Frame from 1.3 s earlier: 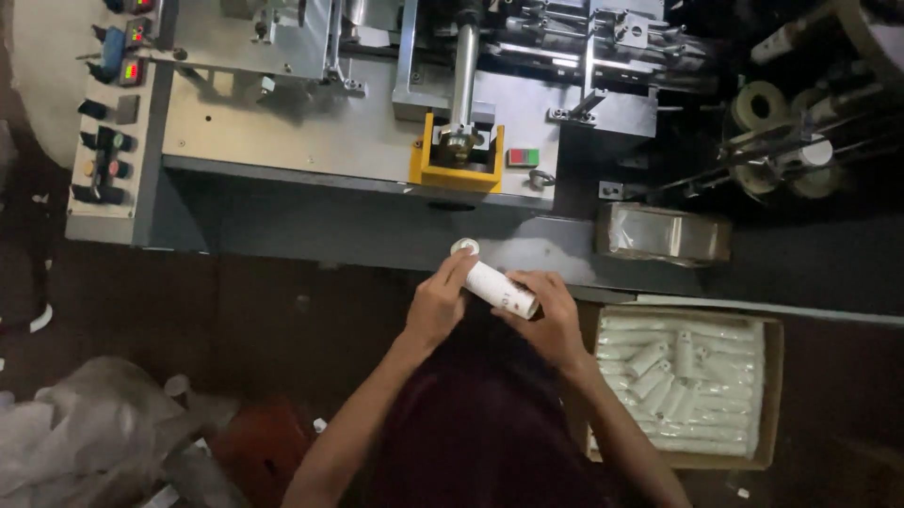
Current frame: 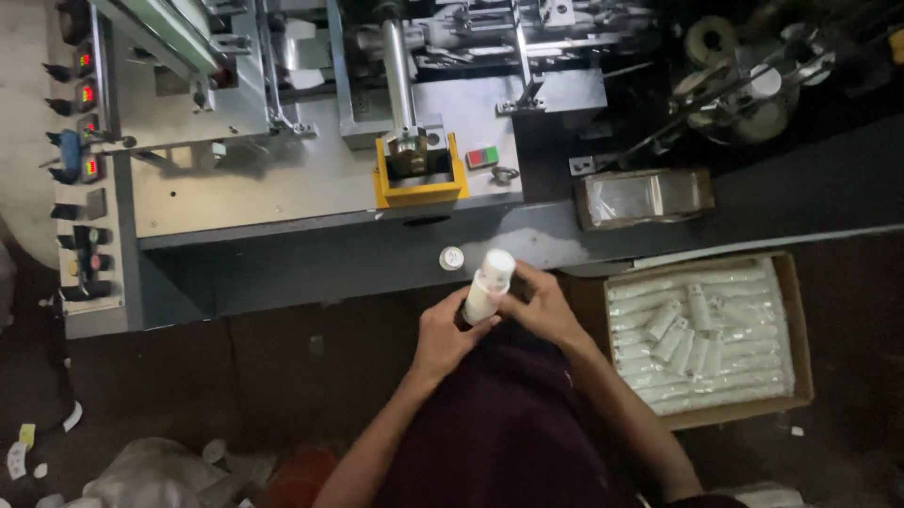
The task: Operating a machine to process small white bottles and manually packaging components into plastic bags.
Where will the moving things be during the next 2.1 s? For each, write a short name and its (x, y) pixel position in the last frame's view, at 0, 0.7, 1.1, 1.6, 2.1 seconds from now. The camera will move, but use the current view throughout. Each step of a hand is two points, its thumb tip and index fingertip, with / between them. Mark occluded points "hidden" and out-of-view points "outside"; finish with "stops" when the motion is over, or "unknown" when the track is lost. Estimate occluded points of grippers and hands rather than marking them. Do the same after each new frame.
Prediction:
small white bottle: (487, 288) (480, 251) stops
left hand: (497, 323)/(479, 288) (447, 342)/(436, 314) (451, 346)/(444, 317) (494, 355)/(497, 328) (460, 382)/(448, 370)
right hand: (492, 295)/(486, 274) (478, 264)/(480, 239) (499, 287)/(506, 259) (572, 417)/(575, 413) (556, 435)/(557, 425)

